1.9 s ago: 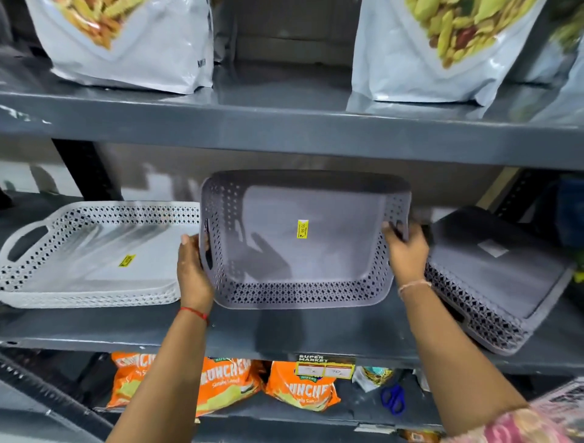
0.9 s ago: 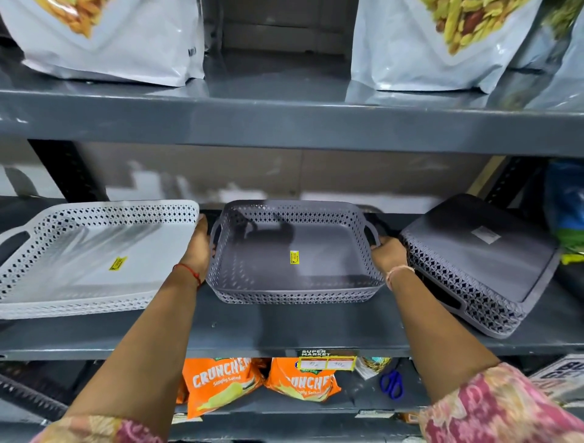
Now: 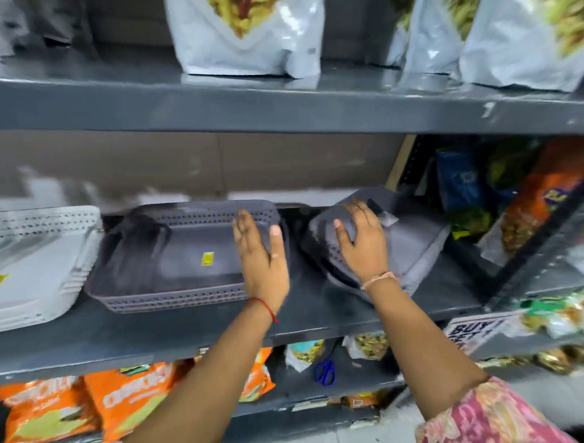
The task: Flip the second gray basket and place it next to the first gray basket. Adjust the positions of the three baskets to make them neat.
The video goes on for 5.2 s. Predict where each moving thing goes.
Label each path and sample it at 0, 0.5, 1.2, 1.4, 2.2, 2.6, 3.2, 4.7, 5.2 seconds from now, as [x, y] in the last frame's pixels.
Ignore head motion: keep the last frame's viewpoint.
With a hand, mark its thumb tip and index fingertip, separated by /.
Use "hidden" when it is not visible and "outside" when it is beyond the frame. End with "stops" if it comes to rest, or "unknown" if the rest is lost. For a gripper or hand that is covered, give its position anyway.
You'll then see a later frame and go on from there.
white perforated plastic basket: [32, 265] [32, 265] [32, 265] [32, 265] [32, 265] [32, 265] [32, 265] [32, 265] outside
gray perforated plastic basket: [383, 242] [389, 234] [372, 236] [371, 236] [409, 204] [405, 203] [393, 210] [384, 238] [369, 239]
left hand: [272, 226]/[243, 211] [383, 263]/[352, 256] [353, 263]/[318, 256] [346, 260]/[320, 259] [307, 195]/[314, 195] [305, 216]/[295, 208] [308, 194]/[332, 199] [222, 225]/[197, 207] [112, 246]/[63, 235]
right hand: [338, 222]/[344, 207] [401, 252]/[401, 243] [420, 226]/[447, 227] [421, 229]/[441, 227] [500, 183]/[500, 186] [504, 195]/[510, 191] [460, 217]/[466, 209] [275, 233]/[305, 213] [275, 233]/[300, 230]

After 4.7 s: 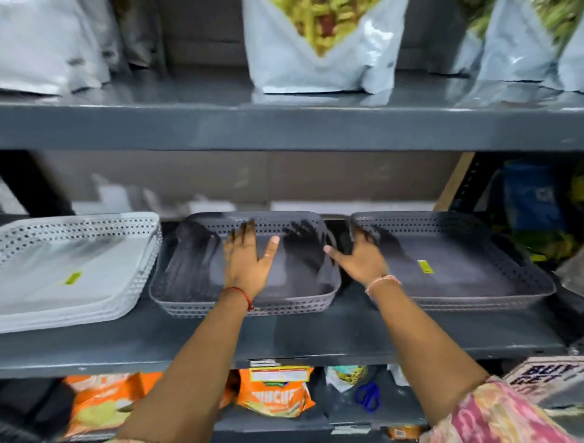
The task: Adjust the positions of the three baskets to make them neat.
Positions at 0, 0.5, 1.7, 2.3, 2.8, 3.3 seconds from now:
white perforated plastic basket: [66, 270] [22, 268] [75, 244] [37, 280] [37, 280] [26, 284]
gray perforated plastic basket: [248, 263] [248, 263] [254, 251] [250, 272] [253, 275] [252, 278]
gray perforated plastic basket: [445, 260] [426, 259] [414, 249] [427, 269] [432, 274] [435, 277]
left hand: [273, 237]/[248, 218] [170, 252]/[129, 239] [180, 242]/[181, 230] [169, 264]/[173, 251] [171, 264]/[176, 253] [170, 267]/[176, 256]
right hand: [325, 247]/[355, 227] [323, 247]/[348, 245] [334, 236]/[329, 236] [337, 254]/[335, 253] [341, 263]/[341, 259] [344, 269]/[345, 252]

